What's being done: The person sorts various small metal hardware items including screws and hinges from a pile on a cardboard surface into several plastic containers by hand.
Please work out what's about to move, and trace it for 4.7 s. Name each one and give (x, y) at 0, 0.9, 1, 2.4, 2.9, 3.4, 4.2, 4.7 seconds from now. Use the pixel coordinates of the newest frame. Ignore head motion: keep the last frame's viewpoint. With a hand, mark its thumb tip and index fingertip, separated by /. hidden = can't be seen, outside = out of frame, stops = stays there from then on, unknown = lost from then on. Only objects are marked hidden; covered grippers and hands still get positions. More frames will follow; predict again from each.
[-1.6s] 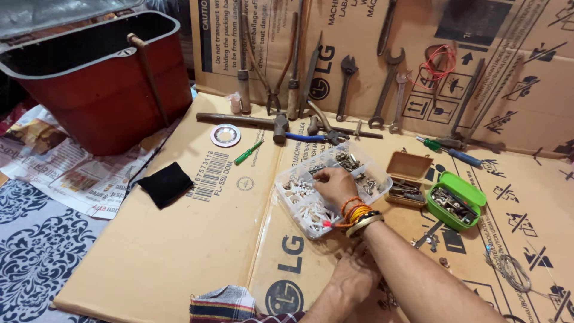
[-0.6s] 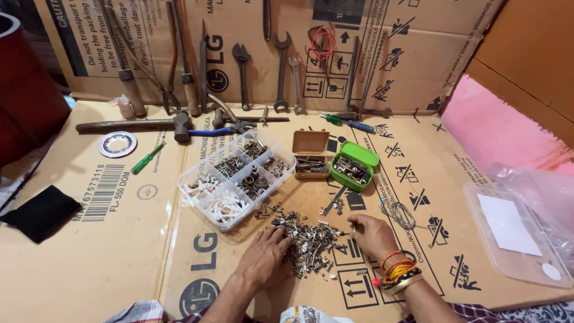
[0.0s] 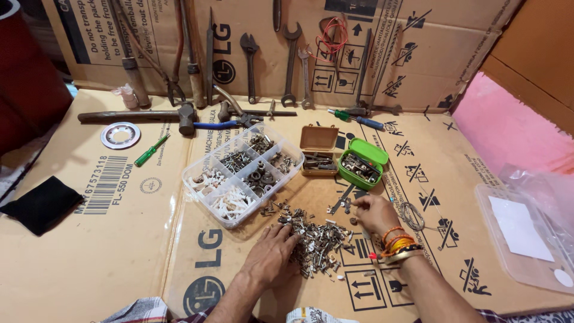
small metal fitting: (353, 203) (362, 166) (358, 172) hidden hidden hidden hidden hidden
left hand: (297, 269)/(297, 233) (298, 268)/(298, 232) (297, 269)/(298, 232) (301, 240)/(302, 233) (297, 243)/(304, 232) (293, 266)/(300, 234) (311, 313)/(310, 264) (291, 278)/(292, 241)
right hand: (356, 210)/(355, 204) (362, 170)/(366, 165) (359, 174)/(361, 169) (267, 168)/(270, 164) (255, 156)/(256, 152) (368, 255)/(366, 241) (365, 246)/(358, 237) (361, 238)/(361, 233)

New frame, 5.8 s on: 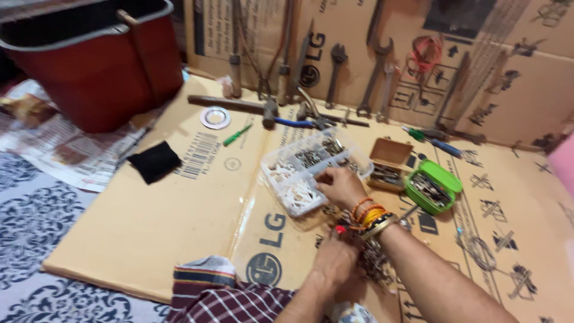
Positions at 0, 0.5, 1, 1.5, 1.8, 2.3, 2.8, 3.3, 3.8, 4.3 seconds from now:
small metal screw: hidden hidden (402, 265) (406, 268) (408, 251) (326, 172) (302, 156) hidden hidden hidden
left hand: (359, 267)/(358, 245) (355, 276)/(359, 242) (359, 278)/(360, 243) (357, 279)/(358, 244) (360, 280)/(361, 244) (364, 255)/(359, 247) (362, 262)/(368, 246) (357, 275)/(360, 247) (349, 262)/(358, 240) (347, 257)/(357, 239)
right hand: (316, 188)/(318, 181) (412, 250)/(414, 244) (408, 277)/(410, 271) (413, 271)/(411, 267) (414, 256)/(412, 252) (329, 175)/(328, 172) (303, 154)/(301, 158) (388, 222)/(387, 217) (404, 254)/(399, 241) (392, 235)/(393, 231)

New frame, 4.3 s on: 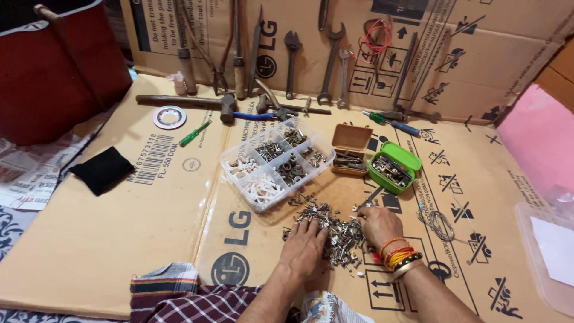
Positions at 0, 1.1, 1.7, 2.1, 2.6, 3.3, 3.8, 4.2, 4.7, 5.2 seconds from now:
white plastic wall plug: (356, 218) (269, 183) hidden hidden hidden hidden hidden hidden hidden hidden
small metal clip: hidden hidden hidden hidden (358, 226) (344, 226) (357, 222) (399, 180) hidden hidden
left hand: (315, 246)/(324, 227) (324, 244)/(325, 232) (317, 254)/(316, 224) (314, 252)/(314, 222) (327, 253)/(324, 222) (340, 232)/(338, 227) (338, 230)/(333, 230) (335, 230)/(331, 229) (332, 232)/(326, 232) (329, 234)/(325, 233)
right hand: (357, 218)/(358, 215) (268, 186)/(273, 183) (354, 224)/(355, 217) (339, 246)/(340, 239) (361, 227)/(358, 227) (353, 225)/(343, 221) (364, 224)/(359, 220) (400, 181)/(399, 181) (396, 177)/(395, 174) (366, 234)/(361, 225)

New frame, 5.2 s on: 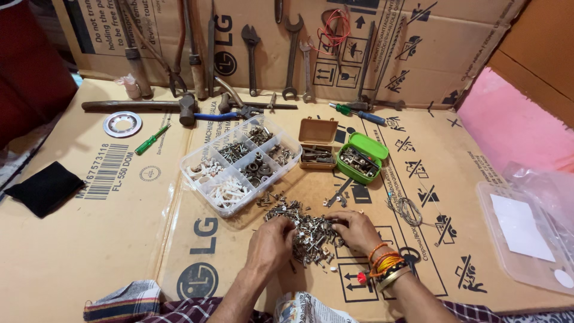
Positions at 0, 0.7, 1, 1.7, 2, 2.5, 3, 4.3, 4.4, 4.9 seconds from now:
small metal fastener: hidden (323, 202) (298, 175) (263, 127) hidden hidden hidden hidden hidden hidden
left hand: (294, 233)/(290, 231) (297, 233)/(295, 217) (301, 237)/(297, 222) (301, 242)/(297, 230) (296, 237)/(297, 233) (295, 242)/(294, 234) outside (270, 202)/(267, 207) (270, 198)/(268, 210) (285, 212)/(283, 217)
right hand: (333, 227)/(328, 218) (327, 206)/(325, 204) (302, 178)/(301, 176) (265, 131)/(267, 132) (281, 143)/(281, 141) (310, 231)/(306, 213) (311, 237)/(308, 218) (297, 222)/(294, 218) (299, 223)/(298, 220) (294, 198)/(296, 197)

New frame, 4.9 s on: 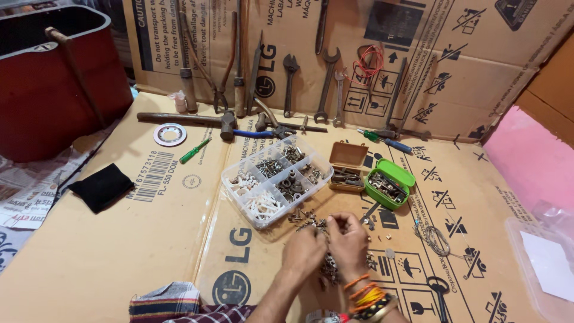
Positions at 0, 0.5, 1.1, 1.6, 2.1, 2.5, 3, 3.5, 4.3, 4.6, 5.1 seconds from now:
small metal bolt: (327, 220) (330, 197) (285, 162) (284, 153) hidden hidden hidden hidden hidden hidden hidden
small metal screw: hidden hidden hidden hidden hidden hidden hidden hidden (323, 190) (292, 179) (265, 166)
left hand: (321, 232)/(318, 237) (321, 242)/(315, 242) (327, 244)/(321, 246) (325, 243)/(318, 246) (299, 245)/(301, 240) (297, 256)/(300, 245) (297, 250)/(300, 246) (300, 246)/(300, 243) (301, 247)/(302, 244) (307, 251)/(306, 243) (312, 241)/(307, 241)
right hand: (330, 219)/(331, 219) (335, 200)/(336, 196) (286, 163)/(286, 160) (285, 156)/(284, 154) (325, 239)/(322, 226) (345, 263)/(339, 253) (339, 239)/(338, 233) (315, 233)/(310, 220) (326, 194)/(324, 188) (295, 182)/(293, 176) (269, 168)/(269, 161)

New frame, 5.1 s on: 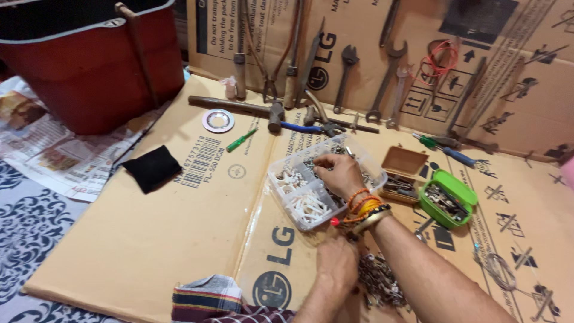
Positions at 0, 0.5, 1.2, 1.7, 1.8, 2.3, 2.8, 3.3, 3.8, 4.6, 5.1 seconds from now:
small metal screw: hidden hidden (378, 237) (350, 203) (340, 198) (296, 164) hidden hidden hidden hidden hidden
small metal screw: hidden hidden hidden hidden hidden hidden hidden hidden hidden (373, 216) (341, 168)
left hand: (356, 251)/(349, 249) (334, 252)/(336, 248) (337, 252)/(341, 251) (345, 256)/(348, 252) (346, 256)/(349, 251) (346, 255)/(348, 254) (342, 253)/(345, 249) (339, 250)/(341, 247) (356, 256)/(354, 257) (364, 244)/(360, 244) (367, 252)/(365, 252)
right hand: (318, 169)/(318, 161) (383, 254)/(382, 246) (379, 242)/(379, 238) (351, 206)/(350, 205) (344, 200)/(344, 200) (297, 167)/(297, 165) (368, 224)/(369, 216) (372, 259)/(367, 250) (368, 255)/(371, 251) (375, 219)/(370, 218) (343, 170)/(341, 168)

